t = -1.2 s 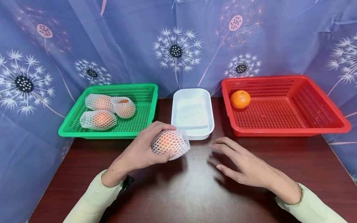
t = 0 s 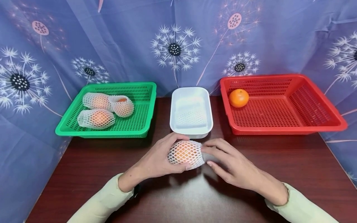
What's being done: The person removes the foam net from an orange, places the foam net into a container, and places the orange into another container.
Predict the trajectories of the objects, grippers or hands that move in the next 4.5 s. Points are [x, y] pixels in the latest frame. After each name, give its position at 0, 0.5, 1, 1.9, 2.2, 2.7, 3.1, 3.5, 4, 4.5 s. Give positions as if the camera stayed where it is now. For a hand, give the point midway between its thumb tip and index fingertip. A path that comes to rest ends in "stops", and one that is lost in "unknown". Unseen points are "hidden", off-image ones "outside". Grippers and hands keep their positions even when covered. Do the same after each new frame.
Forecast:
orange: [184, 154] [185, 155] [187, 156] [193, 153] [195, 151] [198, 150] [203, 148] [206, 147] [209, 145] [212, 141]
white foam net: [186, 154] [187, 156] [190, 156] [193, 154] [194, 153] [195, 153] [196, 149] [194, 146] [192, 143] [190, 140]
left hand: [191, 152] [193, 155] [195, 156] [199, 153] [200, 152] [200, 152] [196, 147] [192, 144] [188, 141] [186, 139]
right hand: [205, 157] [203, 156] [202, 157] [201, 157] [201, 157] [205, 156] [208, 153] [210, 150] [213, 145] [214, 142]

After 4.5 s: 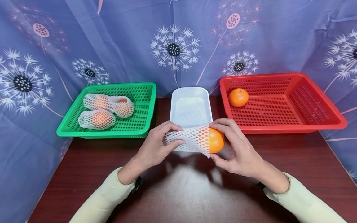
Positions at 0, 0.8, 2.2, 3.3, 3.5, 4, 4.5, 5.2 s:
orange: [211, 141] [217, 135] [231, 118] [237, 98] [238, 97] [238, 99] [238, 102] [237, 107]
white foam net: [189, 139] [184, 134] [184, 123] [190, 126] stops
left hand: [185, 138] [180, 132] [177, 126] [186, 127] [186, 128] [187, 127] [188, 124] [190, 124]
right hand: [213, 141] [219, 136] [233, 117] [239, 99] [239, 98] [239, 99] [238, 103] [237, 108]

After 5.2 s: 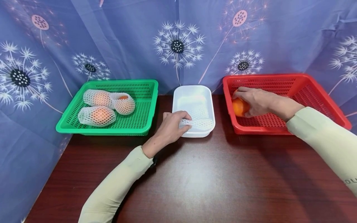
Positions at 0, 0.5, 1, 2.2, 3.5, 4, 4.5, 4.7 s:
left hand: [193, 124] [192, 124] [192, 126] [191, 125] [188, 116] [184, 115] [181, 117] [179, 117]
right hand: [241, 108] [240, 110] [240, 112] [240, 113] [242, 102] [237, 108] [231, 120] [230, 123]

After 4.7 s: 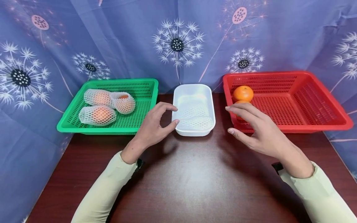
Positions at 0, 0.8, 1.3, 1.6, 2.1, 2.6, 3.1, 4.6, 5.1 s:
left hand: [178, 116] [160, 110] [149, 103] [143, 98] [139, 91] [135, 90] [136, 92] [132, 98] [133, 103]
right hand: [230, 121] [227, 135] [226, 140] [223, 142] [221, 144] [220, 145] [219, 145] [219, 148] [219, 150]

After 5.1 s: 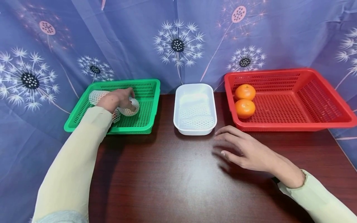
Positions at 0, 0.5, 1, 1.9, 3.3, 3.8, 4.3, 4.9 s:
orange: [129, 107] [131, 106] [130, 109] [130, 108] [143, 102] [152, 111] [167, 124] [183, 139]
white foam net: [129, 107] [130, 107] [129, 109] [130, 108] [142, 103] [149, 111] [162, 125] [178, 141]
left hand: [136, 103] [139, 105] [137, 109] [139, 106] [146, 100] [155, 108] [169, 121] [184, 137]

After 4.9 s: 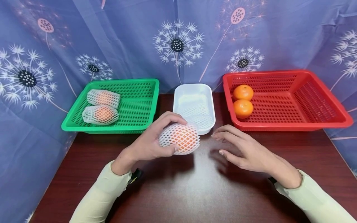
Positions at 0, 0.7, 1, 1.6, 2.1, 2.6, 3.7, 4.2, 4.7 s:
orange: [183, 138] [193, 146] [195, 146] [198, 145] [201, 145] [204, 145] [209, 146] [212, 144] [217, 139]
white foam net: [180, 139] [190, 146] [191, 146] [194, 145] [196, 144] [197, 144] [195, 145] [192, 142] [189, 138]
left hand: [184, 136] [193, 144] [195, 145] [197, 142] [198, 140] [199, 141] [196, 141] [191, 138] [187, 134]
right hand: [219, 146] [214, 147] [211, 146] [209, 147] [207, 146] [208, 148] [212, 149] [213, 144] [216, 141]

